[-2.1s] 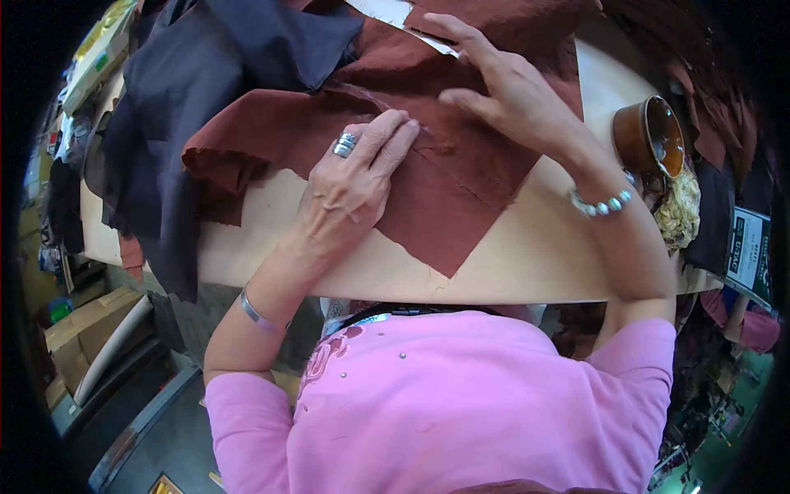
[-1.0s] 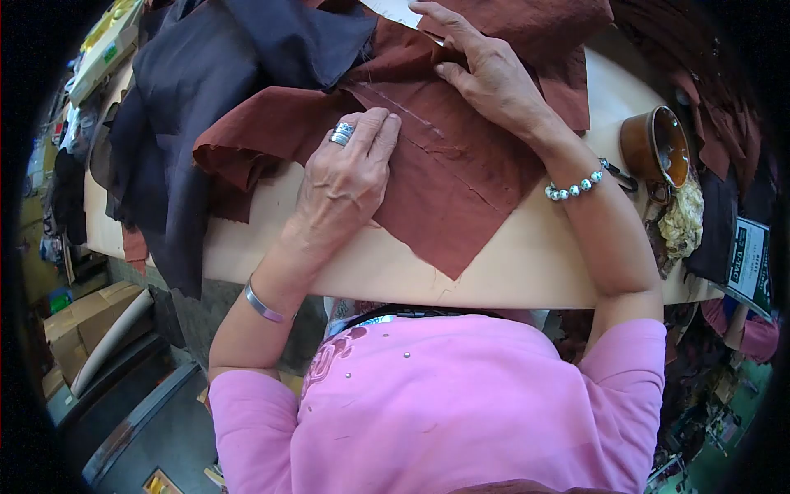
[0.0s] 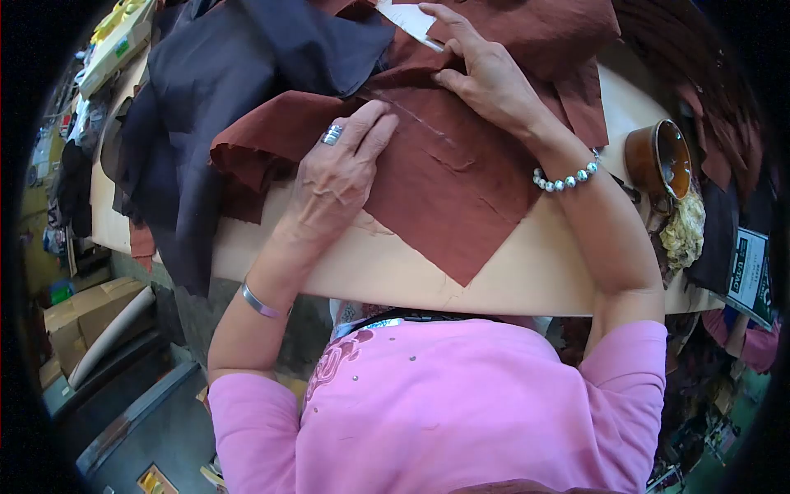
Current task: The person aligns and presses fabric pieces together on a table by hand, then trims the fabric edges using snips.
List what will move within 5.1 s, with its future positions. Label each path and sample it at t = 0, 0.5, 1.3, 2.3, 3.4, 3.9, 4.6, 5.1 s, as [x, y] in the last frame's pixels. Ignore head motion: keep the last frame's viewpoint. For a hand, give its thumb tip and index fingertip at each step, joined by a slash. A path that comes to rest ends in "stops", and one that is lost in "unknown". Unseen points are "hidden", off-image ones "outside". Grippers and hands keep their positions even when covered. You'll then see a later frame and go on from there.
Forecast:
rust-brown and navy fabric garment: [339, 109] [339, 113] [330, 120] [331, 119] [332, 111] [341, 111] [336, 138] [336, 139]
left hand: [364, 150]/[388, 119] [361, 155]/[396, 130] [315, 106]/[300, 77] [297, 78]/[309, 59] [321, 80]/[319, 73] [335, 104]/[353, 91] [336, 120]/[329, 96] [343, 105]/[337, 96]
right hand: [444, 73]/[431, 2] [434, 78]/[408, 20] [404, 133]/[357, 111] [378, 137]/[365, 124] [513, 240]/[497, 219] [509, 226]/[488, 204] [405, 153]/[380, 144] [416, 134]/[377, 102]

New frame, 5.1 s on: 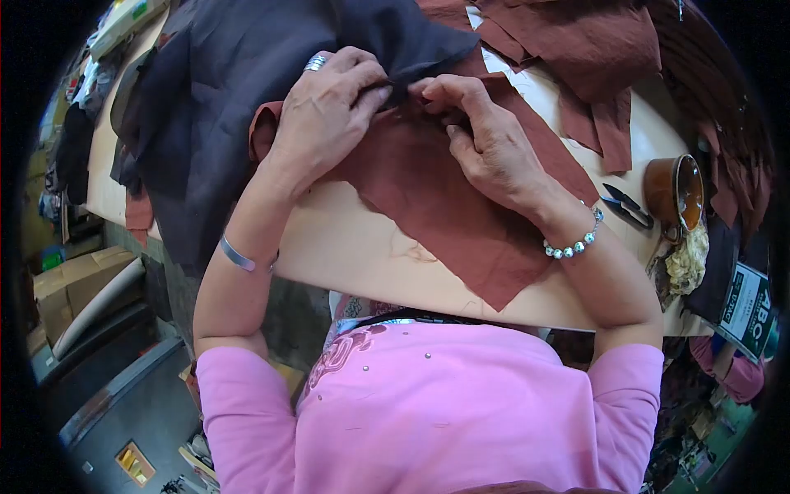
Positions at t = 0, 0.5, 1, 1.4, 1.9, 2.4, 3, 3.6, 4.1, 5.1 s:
rust-brown and navy fabric garment: [370, 126] [369, 129] [369, 121] [370, 116] [383, 116] [364, 149] [348, 143] [304, 201] [257, 96] [307, 108]
left hand: [382, 91]/[376, 81] [357, 104]/[364, 83] [350, 80]/[368, 69] [352, 85]/[369, 72] [411, 141]/[414, 98] [416, 263]/[409, 187] [429, 220]/[420, 193] [465, 321]/[436, 298] [102, 184]/[105, 137] [249, 14]/[230, 5]
right hand: [454, 134]/[422, 94] [431, 150]/[416, 135] [439, 152]/[406, 131] [430, 161]/[414, 140] [557, 262]/[541, 231] outside outside [217, 104]/[168, 83] unknown

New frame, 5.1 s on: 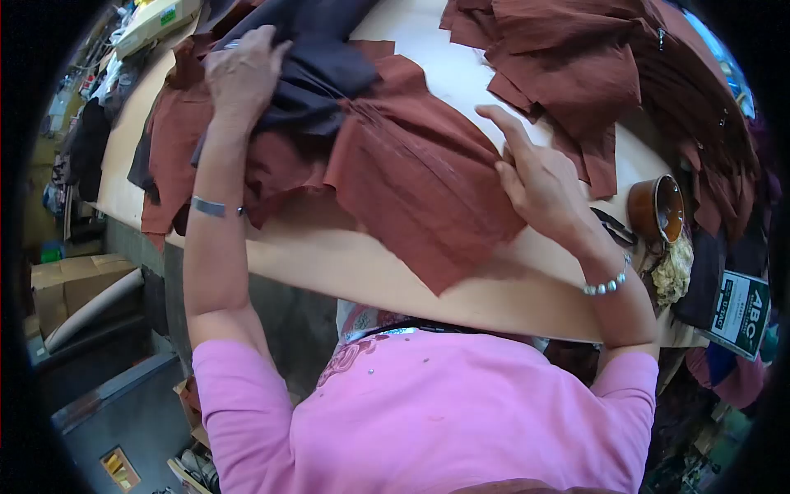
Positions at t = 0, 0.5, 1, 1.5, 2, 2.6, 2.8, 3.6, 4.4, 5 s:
rust-brown and navy fabric garment: [333, 136] [366, 144] [388, 137] [396, 138] [398, 135] [391, 132] [390, 134] [395, 140] [363, 133] [401, 136]
left hand: [288, 43]/[271, 31] [365, 95]/[358, 82] [465, 191]/[482, 174] [478, 196]/[484, 181] [484, 198]/[489, 193] [484, 198]/[483, 191] [484, 203]/[493, 201] [478, 207]/[504, 213] [480, 192]/[488, 185] [469, 201]/[487, 193]
right hand: [507, 166]/[484, 109] [490, 146]/[491, 98] [519, 163]/[521, 103] [518, 166]/[526, 108] [520, 166]/[519, 115] [519, 164]/[513, 118] [519, 164]/[513, 119] [520, 161]/[510, 122] [523, 159]/[507, 119] [525, 164]/[510, 127]

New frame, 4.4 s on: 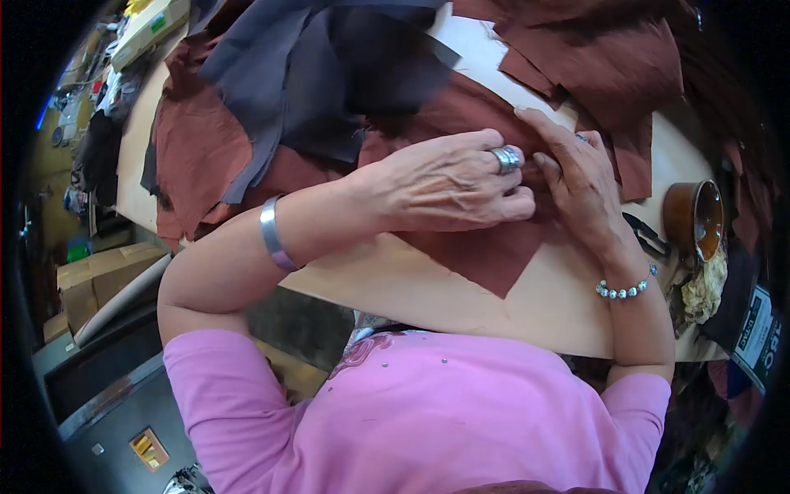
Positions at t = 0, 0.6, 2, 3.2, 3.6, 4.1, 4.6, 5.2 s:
rust-brown and navy fabric garment: [352, 136] [394, 138] [371, 158] [367, 157] [366, 145] [368, 139] [371, 133] [371, 132]
black thread snips: [646, 235] [646, 235] [527, 205] [534, 158] [531, 160] stops
left hand: [491, 198]/[499, 190] [478, 207]/[499, 199] [448, 238]/[479, 215] [468, 215]/[506, 192] [474, 196]/[486, 188] [448, 182]/[462, 174] [420, 173]/[439, 160] [390, 162]/[411, 148]
right hand: [543, 156]/[521, 110] [546, 161]/[526, 119] [537, 225]/[525, 179] [516, 176]/[524, 135] [518, 176]/[526, 134] [517, 179]/[525, 137] stops

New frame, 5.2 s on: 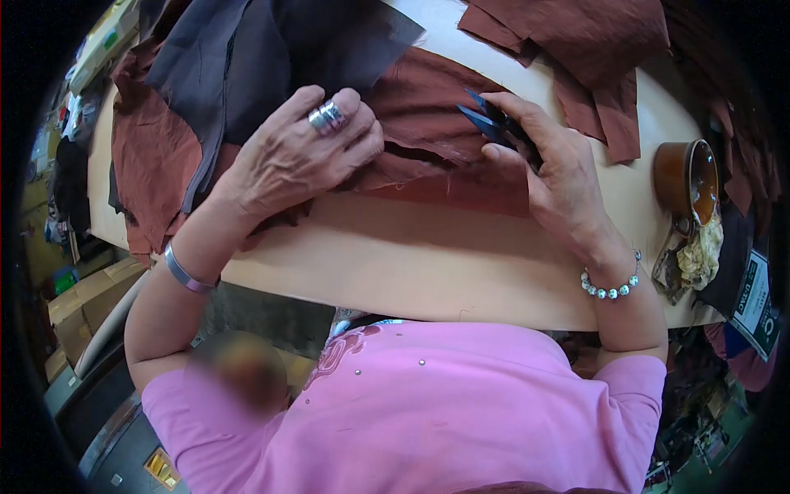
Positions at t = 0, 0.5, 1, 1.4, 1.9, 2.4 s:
rust-brown and navy fabric garment: [315, 111] [323, 124] [287, 120] [280, 129] stops
black thread snips: [499, 125] [499, 129] [389, 99] [363, 96] [359, 92] [359, 86]
left hand: [342, 141]/[363, 122] [337, 123]/[349, 102] [334, 127]/[307, 68] [333, 129]/[311, 68] stops
right hand: [487, 150]/[489, 99] [487, 154]/[489, 104] [404, 111]/[395, 86] [380, 106]/[363, 77] [377, 109]/[354, 73] [378, 94]/[367, 68]

